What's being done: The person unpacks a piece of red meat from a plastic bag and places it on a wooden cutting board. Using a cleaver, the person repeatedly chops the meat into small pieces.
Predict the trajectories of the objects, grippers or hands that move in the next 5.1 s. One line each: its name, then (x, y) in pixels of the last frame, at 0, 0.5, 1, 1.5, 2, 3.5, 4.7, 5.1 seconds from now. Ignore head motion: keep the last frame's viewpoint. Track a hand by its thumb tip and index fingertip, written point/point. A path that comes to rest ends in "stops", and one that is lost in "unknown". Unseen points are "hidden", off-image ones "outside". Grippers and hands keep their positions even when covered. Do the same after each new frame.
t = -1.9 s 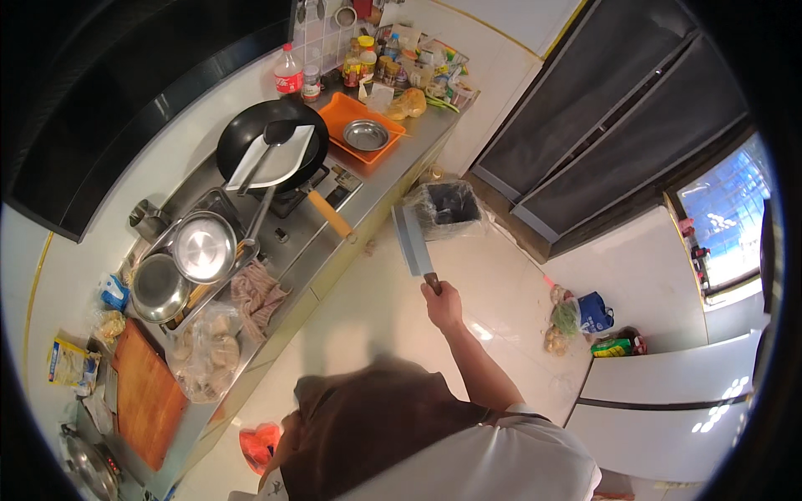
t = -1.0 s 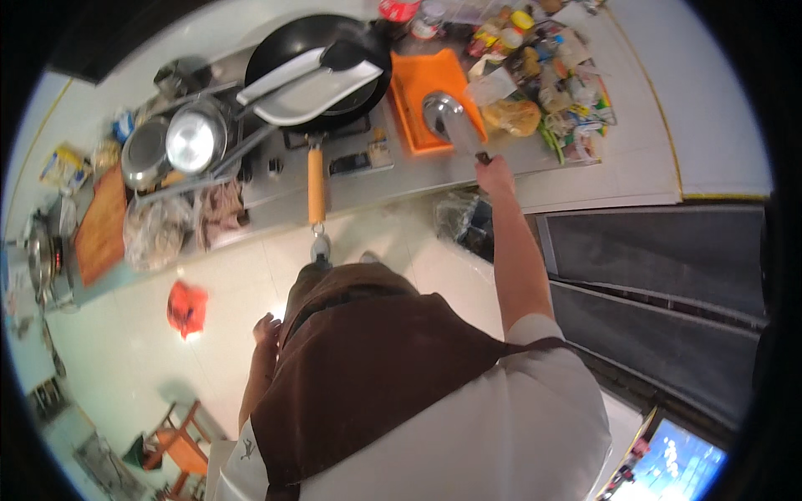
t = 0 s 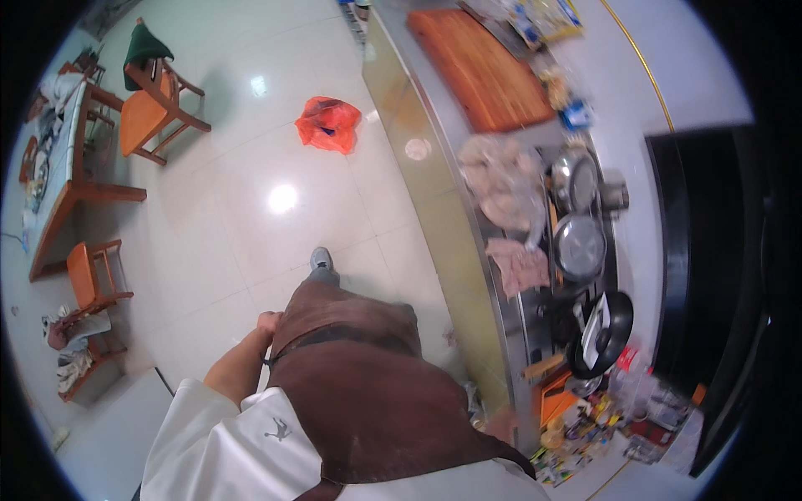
broad steel cleaver: (501, 30) (501, 30) (501, 30) (501, 30) (501, 30) (493, 120) (499, 131) (467, 72)
red plastic bag with blue packaging: (328, 124) (328, 124) (328, 125) (305, 65) (328, 1) outside outside outside
empty clear plastic bag: hidden (490, 5) (490, 5) (490, 5) (490, 5) (458, 17) (502, 12) (502, 12)
left hand: (281, 313)/(281, 321) (281, 205)/(279, 212) (349, 159)/(349, 152) (328, 124)/(320, 131) (287, 3)/(293, 1) outside (400, 30)/(422, 22) (410, 17)/(415, 17)
right hand: (507, 385)/(506, 387) (370, 200)/(372, 205) (349, 151)/(362, 156) (327, 86)/(321, 84) outside (473, 124)/(463, 132) (478, 132)/(473, 148) (449, 82)/(449, 99)

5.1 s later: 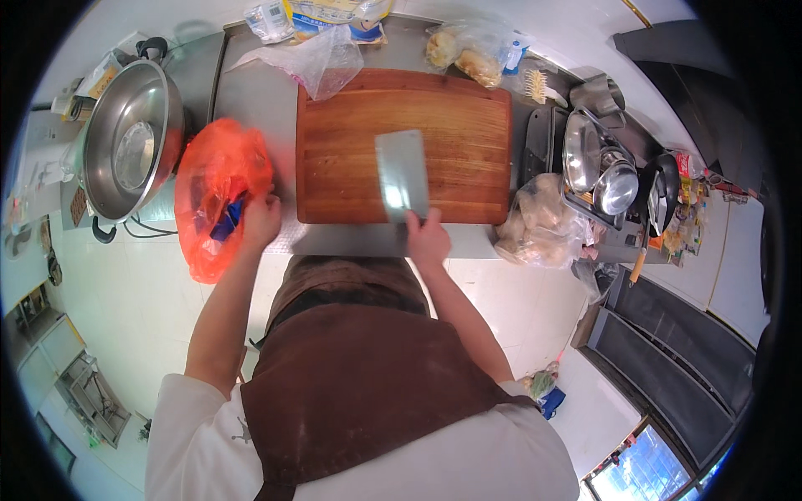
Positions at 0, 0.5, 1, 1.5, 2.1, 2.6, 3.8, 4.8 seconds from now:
broad steel cleaver: (402, 179) (439, 162) (327, 134) (321, 210) (357, 194) (370, 232) (549, 339) (647, 314)
red plastic bag with blue packaging: (222, 198) (224, 171) (231, 170) stops
left hand: (274, 201)/(270, 187) (249, 169)/(251, 159) (282, 185)/(280, 175) (374, 234)/(356, 185) (334, 231)/(318, 220) (294, 202)/(295, 206) (439, 302)/(446, 270) (652, 263)/(650, 255)
right hand: (411, 213)/(427, 217) (438, 192)/(449, 198) (350, 159)/(371, 157) (381, 236)/(374, 225) (423, 232)/(412, 213) (438, 262)/(426, 245) (519, 367)/(532, 357) (623, 332)/(630, 327)

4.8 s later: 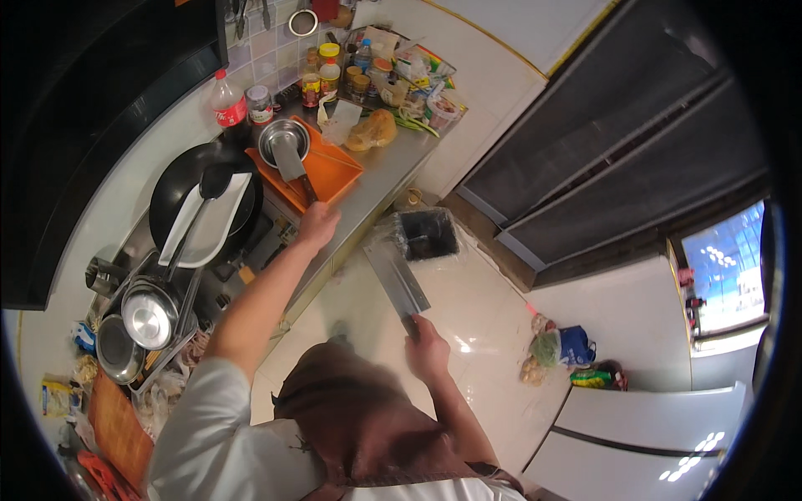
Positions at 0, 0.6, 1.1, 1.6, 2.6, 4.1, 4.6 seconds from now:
narrow kitchen knife: (293, 165) (290, 167) (316, 177) (308, 201) stops
broad steel cleaver: (397, 283) (371, 202) (244, 320) (216, 447) (148, 484) (147, 408) (273, 449)
pink striped dishcloth: (192, 351) (192, 351) (192, 351) (192, 351) (192, 351) (192, 351) (208, 359)
left hand: (341, 218)/(335, 214) (314, 192)/(298, 189) (321, 356)/(289, 352) (288, 465)/(258, 464) outside outside/(155, 499) (211, 367)/(211, 354)
right hand: (410, 338)/(416, 317) (410, 238)/(401, 219) (336, 204)/(332, 189) (240, 376)/(237, 374) (154, 477)/(153, 473) (166, 441)/(164, 434) (275, 481)/(275, 480)

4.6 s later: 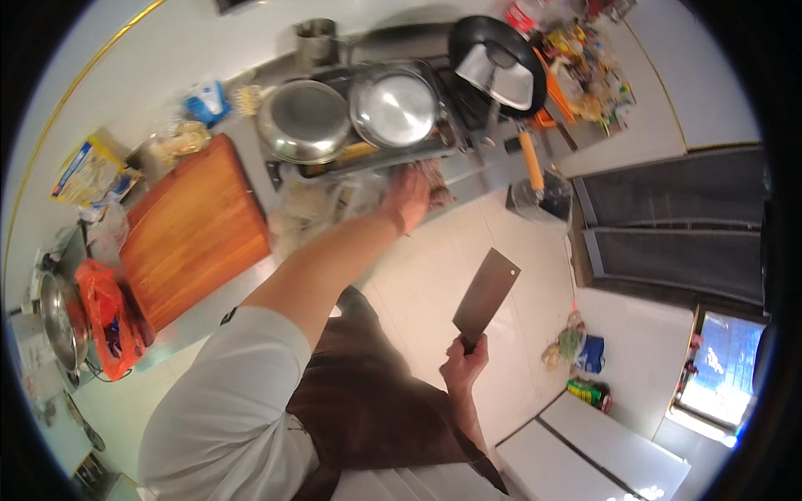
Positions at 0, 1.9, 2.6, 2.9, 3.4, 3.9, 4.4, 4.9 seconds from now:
broad steel cleaver: (485, 298) (185, 479) (261, 323) (442, 274) (367, 228) (209, 241) (201, 239) (202, 236)
red plastic bag with blue packaging: (108, 318) (108, 318) (108, 318) (108, 318) (108, 318) (123, 301) (123, 317) (114, 325)
pink striped dishcloth: (429, 185) (199, 469) (266, 373) (318, 317) (442, 190) stops
left hand: (417, 196)/(419, 184) (187, 486)/(170, 463) (280, 394)/(269, 388) (381, 311)/(376, 314) (273, 241)/(259, 226) (126, 304)/(126, 310) (112, 314)/(115, 310) (134, 309)/(128, 301)
right hand: (459, 338)/(461, 337) (240, 473)/(206, 478) (293, 359)/(296, 348) (442, 323)/(449, 312) (395, 286)/(396, 268) (238, 270)/(236, 254) (225, 271)/(222, 253) (227, 268)/(227, 250)

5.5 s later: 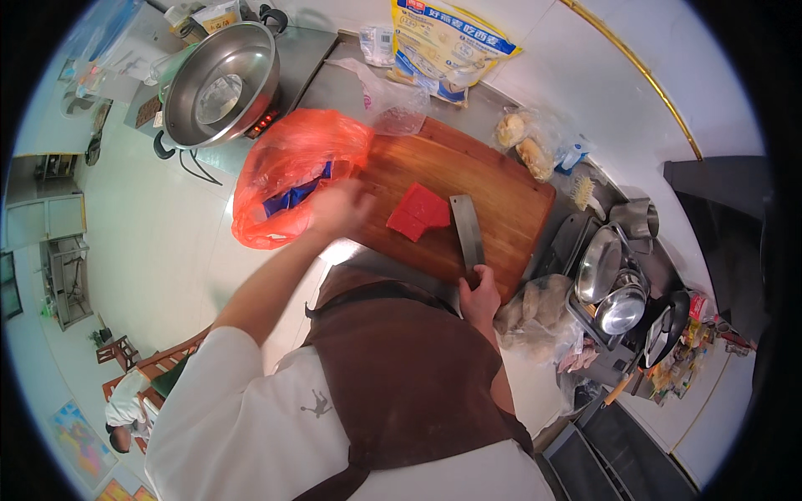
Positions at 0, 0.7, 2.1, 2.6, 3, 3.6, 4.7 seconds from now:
broad steel cleaver: (467, 234) (467, 228) (438, 217) (430, 195) (443, 193) (456, 218) (427, 207)
red plastic bag with blue packaging: (296, 175) (299, 168) (328, 149) stops
left hand: (370, 199)/(360, 191) (313, 164)/(302, 147) (471, 158)/(462, 163) (460, 141)/(446, 143) (443, 148)/(431, 137) (411, 195)/(413, 208) (455, 147)/(440, 153)
right hand: (463, 280)/(477, 269) (460, 275)/(476, 262) (443, 256)/(449, 255) (442, 235)/(448, 231) (448, 234)/(455, 235) (457, 254)/(464, 256) (437, 248)/(441, 244)

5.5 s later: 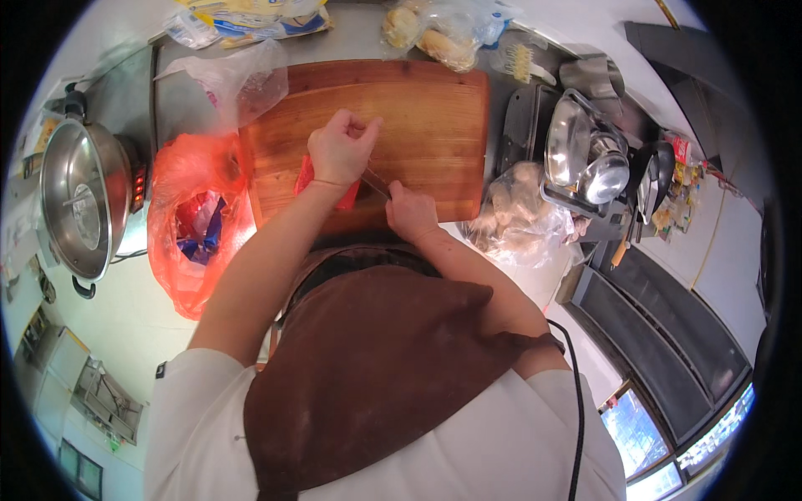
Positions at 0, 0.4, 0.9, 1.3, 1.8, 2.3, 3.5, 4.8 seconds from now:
broad steel cleaver: (371, 179) (341, 155) (338, 142) (346, 156) (331, 172) (337, 157) (343, 167) (312, 169)
left hand: (368, 111)/(351, 122) (338, 84)/(326, 97) (343, 69)/(326, 79) (348, 84)/(333, 94) (324, 91)/(313, 106) (332, 80)/(319, 92) (342, 95)/(328, 105) (295, 91)/(285, 104)
right hand: (386, 197)/(387, 190) (376, 185)/(379, 184) (366, 174)/(373, 167) (373, 184)/(375, 177) (367, 198)/(369, 195) (367, 190)/(370, 183) (373, 203)/(374, 194) (344, 194)/(346, 187)

